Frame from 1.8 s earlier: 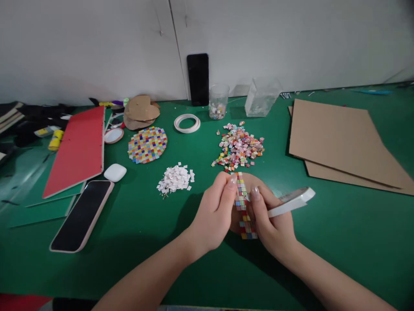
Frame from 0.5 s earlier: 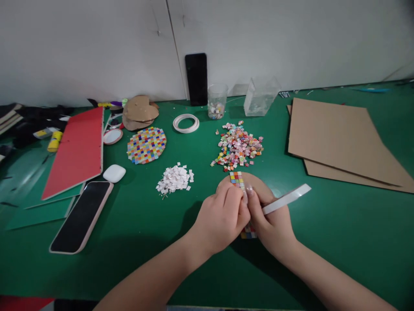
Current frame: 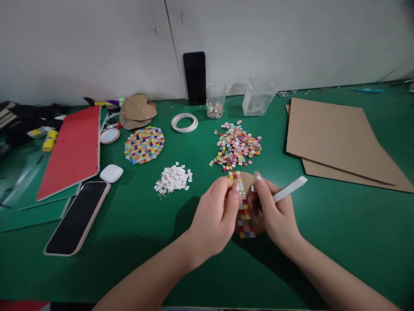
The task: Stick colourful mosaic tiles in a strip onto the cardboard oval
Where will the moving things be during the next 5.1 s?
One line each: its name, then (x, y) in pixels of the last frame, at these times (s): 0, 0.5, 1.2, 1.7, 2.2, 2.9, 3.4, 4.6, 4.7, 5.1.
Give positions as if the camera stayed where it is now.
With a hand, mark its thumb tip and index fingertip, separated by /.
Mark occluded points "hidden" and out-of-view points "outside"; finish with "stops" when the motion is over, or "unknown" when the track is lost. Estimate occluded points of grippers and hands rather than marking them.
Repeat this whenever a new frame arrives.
white tape roll: (287, 191) (285, 193) (289, 191) (293, 190) (293, 191) (293, 189) (294, 186) (292, 187) stops
left hand: (236, 190)/(238, 202) (234, 180)/(230, 203) (235, 177)/(235, 197) (235, 179)/(228, 198) (225, 170)/(218, 189) (223, 168)/(218, 193) (182, 157)/(176, 173) (176, 169)/(171, 162) (176, 167)/(171, 163) (172, 164)/(171, 163)

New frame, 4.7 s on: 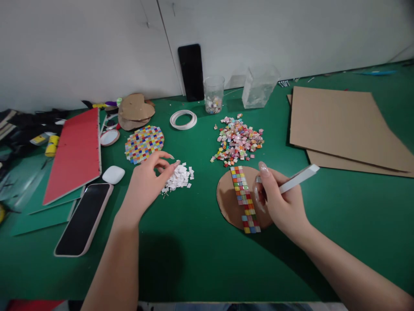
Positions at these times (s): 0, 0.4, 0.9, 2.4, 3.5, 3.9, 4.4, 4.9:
white tape roll: (298, 180) (297, 180) (297, 180) (294, 180) (294, 180) (286, 181) (261, 196) (258, 227)
left hand: (177, 165)/(172, 161) (173, 163)/(171, 161) (172, 161)/(174, 159) (176, 165)/(173, 159) (177, 165)/(180, 159) (188, 165)/(186, 174) (238, 212)/(234, 225) (230, 214)/(248, 198)
right hand: (261, 166)/(262, 196) (259, 168)/(262, 198) (259, 168)/(260, 196) (258, 169)/(261, 196) (257, 168)/(260, 196) (249, 175)/(254, 201) (237, 199)/(251, 229) (237, 265)/(282, 274)

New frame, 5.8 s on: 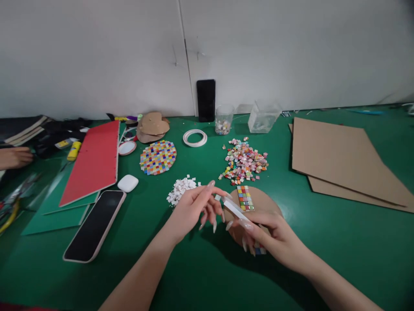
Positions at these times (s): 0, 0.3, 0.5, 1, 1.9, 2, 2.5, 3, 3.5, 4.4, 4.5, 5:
white tape roll: (238, 213) (237, 216) (236, 216) (236, 215) outside outside hidden hidden hidden hidden hidden hidden
left hand: (215, 184)/(228, 196) (222, 194)/(236, 202) (225, 196)/(237, 205) (227, 199)/(234, 208) (189, 213)/(184, 191) (206, 268)/(204, 230) unknown
right hand: (241, 223)/(230, 232) (240, 225)/(239, 243) (239, 222)/(242, 242) (238, 222)/(239, 243) outside outside unknown

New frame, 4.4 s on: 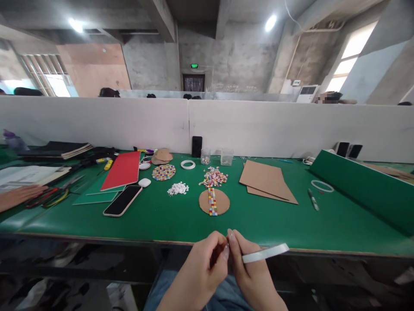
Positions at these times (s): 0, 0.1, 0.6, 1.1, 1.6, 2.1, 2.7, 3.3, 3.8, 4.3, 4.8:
white tape roll: (262, 254) (262, 254) (260, 252) (260, 253) (260, 252) (258, 252) (256, 248) (245, 243) (247, 246) (246, 242) (245, 226)
small white tape scrap: hidden hidden hidden hidden hidden hidden (228, 246) (233, 243) (224, 243) (196, 213) hidden
left hand: (228, 246)/(227, 260) (228, 246)/(226, 260) (226, 243)/(226, 258) (229, 247)/(226, 261) (227, 247)/(226, 262) (225, 248)/(225, 261) (221, 246)/(221, 259) (221, 240)/(219, 257) (222, 236)/(219, 256) (195, 205)/(194, 215) (183, 183)/(182, 180)
right hand: (231, 243)/(222, 243) (231, 244)/(222, 244) (231, 245)/(219, 245) (230, 243)/(221, 255) (230, 244)/(222, 259) (228, 244)/(227, 263) (234, 238)/(225, 255) (230, 231)/(228, 257) (227, 235)/(219, 244) (231, 227)/(218, 244) (228, 213)/(223, 226)

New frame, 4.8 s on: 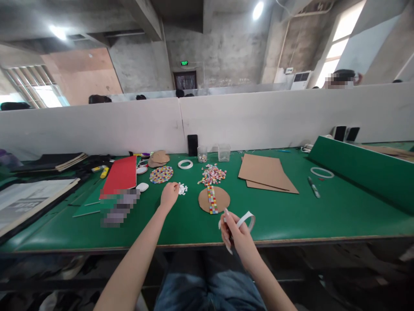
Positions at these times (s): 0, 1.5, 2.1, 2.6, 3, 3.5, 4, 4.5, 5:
white tape roll: (245, 224) (235, 219) (236, 215) (237, 216) (238, 216) (238, 216) (232, 190) (227, 189) (228, 189)
left hand: (181, 184)/(180, 181) (216, 220)/(214, 229) (214, 200)/(212, 196) (211, 202)/(210, 197) (211, 201)/(208, 196) (209, 198)/(206, 194) (204, 195)/(203, 201) (210, 198)/(208, 202) (209, 199)/(206, 203)
right hand: (226, 212)/(222, 226) (210, 222)/(214, 229) (219, 214)/(215, 205) (221, 215)/(216, 206) (221, 217)/(216, 206) (221, 216)/(216, 206) (219, 192)/(213, 186) (215, 190)/(210, 186) (216, 190)/(210, 185)

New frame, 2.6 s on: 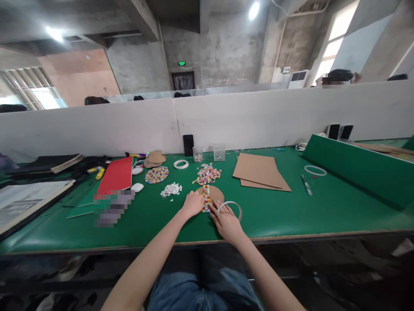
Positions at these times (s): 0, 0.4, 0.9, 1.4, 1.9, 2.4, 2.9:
white tape roll: (230, 214) (230, 214) (230, 214) (225, 189) (221, 188) stops
left hand: (205, 202)/(204, 197) (205, 201)/(202, 196) (203, 198)/(200, 193) (198, 195)/(197, 200) (203, 197)/(201, 201) stops
right hand: (213, 214)/(209, 205) (213, 216)/(209, 205) (214, 215)/(209, 205) (213, 191)/(207, 185) stops

